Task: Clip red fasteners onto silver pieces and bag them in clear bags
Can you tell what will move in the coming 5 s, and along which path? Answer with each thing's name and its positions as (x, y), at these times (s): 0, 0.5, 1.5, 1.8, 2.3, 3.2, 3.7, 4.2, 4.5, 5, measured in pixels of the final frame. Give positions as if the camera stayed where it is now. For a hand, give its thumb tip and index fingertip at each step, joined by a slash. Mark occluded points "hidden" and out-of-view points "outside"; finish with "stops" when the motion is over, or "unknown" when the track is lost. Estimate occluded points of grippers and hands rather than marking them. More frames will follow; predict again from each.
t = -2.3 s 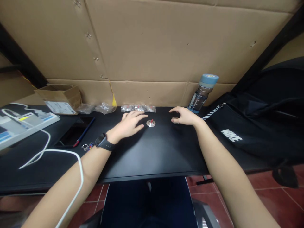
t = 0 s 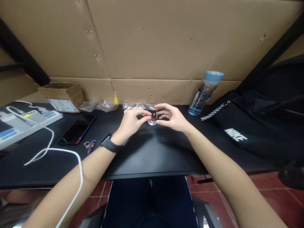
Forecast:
silver disc with red fastener: (152, 122) (152, 122) (152, 122) (152, 122) (152, 122) (152, 122) (152, 122) (153, 122) (154, 119) (152, 114)
silver disc: (155, 115) (153, 116) (151, 118) (150, 119) (154, 115) (155, 117) (158, 120) (161, 120) (162, 121) (160, 113)
small red fastener: (149, 117) (153, 118) (150, 119) (149, 120) (151, 116) (151, 117) (159, 118) (163, 119) (163, 120) (162, 113)
left hand: (151, 117)/(151, 116) (153, 120)/(153, 121) (149, 119)/(150, 120) (149, 120)/(149, 120) (152, 123)/(155, 111) (154, 122)/(154, 112) (153, 126)/(152, 115) (153, 126)/(156, 121) (147, 123)/(156, 116) (147, 123)/(153, 110)
right hand: (157, 124)/(155, 108) (156, 127)/(154, 109) (152, 128)/(152, 111) (151, 127)/(152, 110) (154, 120)/(156, 107) (154, 117)/(155, 119) (161, 117)/(161, 118) (165, 117)/(166, 119) (164, 118)/(166, 119) (166, 113)/(165, 114)

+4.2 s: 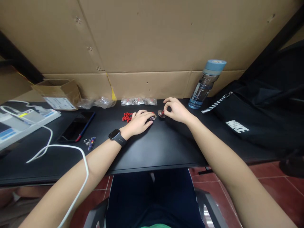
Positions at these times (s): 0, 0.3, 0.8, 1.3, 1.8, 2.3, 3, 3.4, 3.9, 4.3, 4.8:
silver disc with red fastener: (153, 117) (153, 114) (151, 108) (152, 110) (149, 110) (149, 111) (153, 109) (153, 112) (153, 112) (153, 111) (156, 110)
silver disc: (161, 114) (162, 116) (159, 107) (155, 108) (152, 111) (151, 112) (155, 109) (154, 112) (154, 112) (154, 111) (157, 110)
small red fastener: (163, 113) (163, 114) (162, 107) (157, 111) (153, 113) (152, 114) (158, 110) (158, 112) (158, 112) (159, 111) (161, 109)
left hand: (152, 121)/(156, 116) (146, 118)/(156, 110) (147, 118)/(153, 104) (153, 117)/(155, 105) (152, 113)/(153, 109) (153, 112)/(153, 108) (149, 122)/(149, 100) (149, 124)/(151, 101) (149, 126)/(154, 103) (150, 117)/(151, 101) (114, 109)/(114, 104)
right hand: (164, 112)/(166, 113) (164, 112)/(166, 114) (165, 107)/(165, 108) (157, 109)/(158, 111) (153, 111)/(155, 114) (152, 117)/(148, 109) (156, 116)/(153, 105) (156, 117)/(152, 108) (157, 118)/(152, 108) (157, 117)/(152, 107) (159, 115)/(153, 107)

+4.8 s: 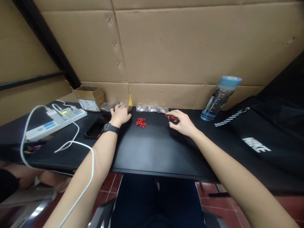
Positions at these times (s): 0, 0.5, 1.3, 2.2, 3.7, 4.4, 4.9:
silver disc with red fastener: (169, 118) (172, 116) (174, 118) (172, 125) (171, 123) stops
silver disc: (169, 118) (172, 116) (174, 118) (172, 125) (172, 123) stops
small red fastener: (173, 118) (175, 117) (178, 118) (175, 124) (171, 123) stops
small clear plastic bag: (123, 106) (150, 112) (169, 122) (169, 120) (166, 119) stops
left hand: (130, 114)/(130, 110) (151, 117)/(156, 110) (164, 133)/(168, 130) stops
right hand: (170, 123)/(165, 116) (173, 120)/(168, 113) (175, 123)/(169, 116) (176, 132)/(170, 127) (169, 128)/(170, 126) (170, 128)/(171, 127) (168, 127)/(169, 125)

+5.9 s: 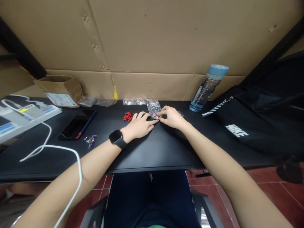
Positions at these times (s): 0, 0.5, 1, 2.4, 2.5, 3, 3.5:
right hand: (159, 118)/(156, 116) (159, 116)/(159, 115) (163, 118)/(162, 113) (154, 119)/(156, 111) (154, 118)/(155, 111) (160, 117)/(159, 111) (160, 114)/(160, 109)

